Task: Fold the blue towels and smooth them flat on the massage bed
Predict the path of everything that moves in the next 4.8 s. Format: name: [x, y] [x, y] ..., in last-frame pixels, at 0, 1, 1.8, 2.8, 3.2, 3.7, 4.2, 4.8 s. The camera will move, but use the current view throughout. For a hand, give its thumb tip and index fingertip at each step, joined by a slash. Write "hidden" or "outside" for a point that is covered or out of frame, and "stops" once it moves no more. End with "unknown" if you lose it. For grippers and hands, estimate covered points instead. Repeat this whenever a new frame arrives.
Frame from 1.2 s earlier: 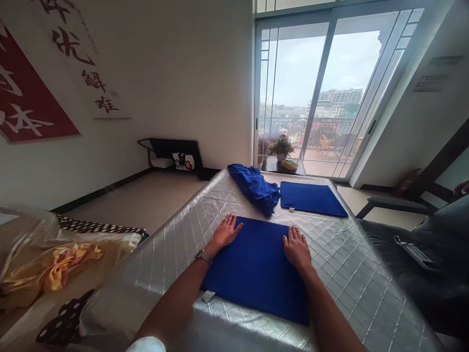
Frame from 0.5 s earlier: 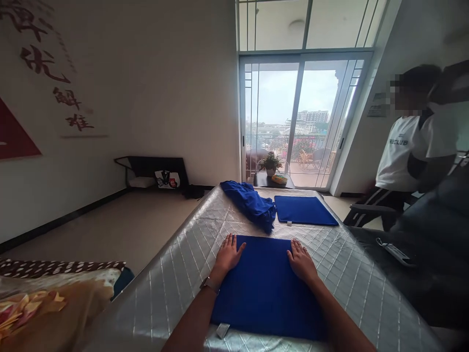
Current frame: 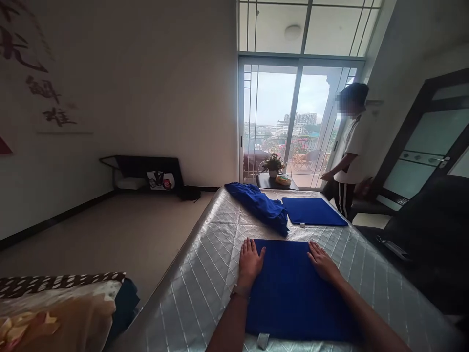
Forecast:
left hand: [264, 247]/[252, 239] [264, 249]/[251, 239] [264, 246]/[249, 237] [264, 256]/[251, 245] [266, 256]/[252, 245] [282, 258]/[268, 247] [296, 282]/[283, 264] [284, 286]/[270, 265]
right hand: [308, 254]/[308, 243] [307, 254]/[307, 243] [307, 256]/[307, 245] [309, 255]/[309, 245] [312, 258]/[311, 247] [314, 277]/[314, 262] [315, 277]/[315, 263] [324, 307]/[321, 285]

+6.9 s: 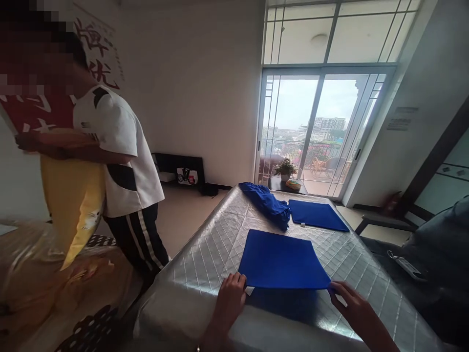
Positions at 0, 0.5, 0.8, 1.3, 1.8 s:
blue towel: [282, 261] [316, 285] [345, 264] [335, 185] [317, 214]
left hand: [240, 289]/[247, 284] [255, 261]/[257, 259] [290, 222]/[290, 222] [302, 177]/[303, 176] [296, 223]/[296, 224]

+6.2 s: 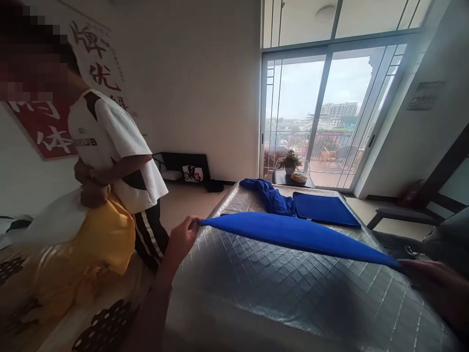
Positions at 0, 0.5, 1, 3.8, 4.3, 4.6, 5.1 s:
blue towel: [297, 233] [290, 265] [289, 271] stops
left hand: [200, 224]/[200, 221] [206, 276]/[209, 275] [206, 274]/[212, 259] [231, 229]/[228, 223] stops

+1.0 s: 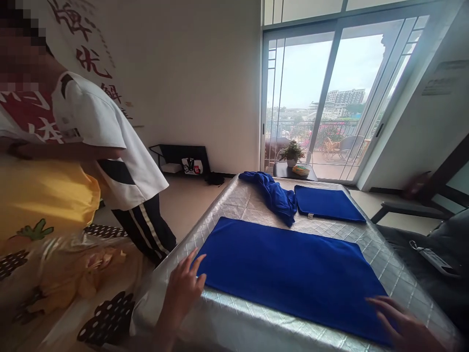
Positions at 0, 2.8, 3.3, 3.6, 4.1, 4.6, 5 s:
left hand: [203, 272]/[209, 256] [230, 224]/[227, 217] stops

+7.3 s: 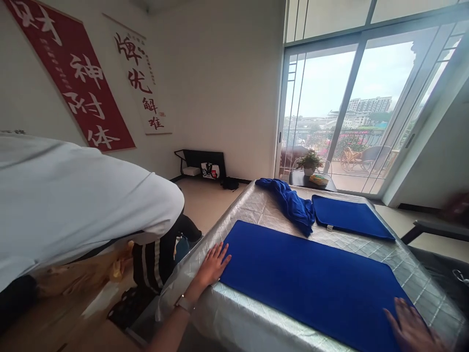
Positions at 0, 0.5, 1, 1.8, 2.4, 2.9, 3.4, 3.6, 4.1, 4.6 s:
left hand: [233, 256]/[230, 243] [285, 279]/[284, 260] [237, 265]/[229, 249] [238, 266]/[229, 250] [262, 252]/[253, 242] [274, 235]/[272, 227] [254, 227]/[251, 220] stops

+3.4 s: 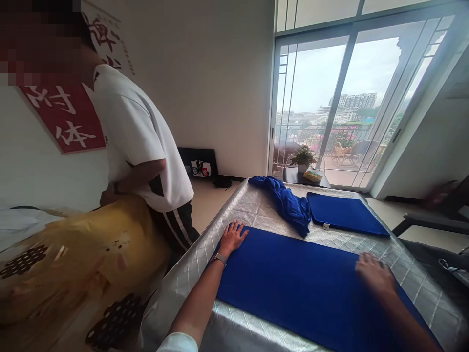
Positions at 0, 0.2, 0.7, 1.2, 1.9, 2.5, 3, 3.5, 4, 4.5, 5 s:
left hand: [248, 231]/[244, 223] [247, 231]/[244, 223] [246, 230]/[244, 223] [245, 229]/[242, 221] [243, 229]/[242, 225] [282, 238]/[279, 229] [261, 236]/[258, 227] [247, 231]/[244, 223] [246, 230]/[244, 223] [252, 229]/[250, 223] [287, 245]/[283, 234]

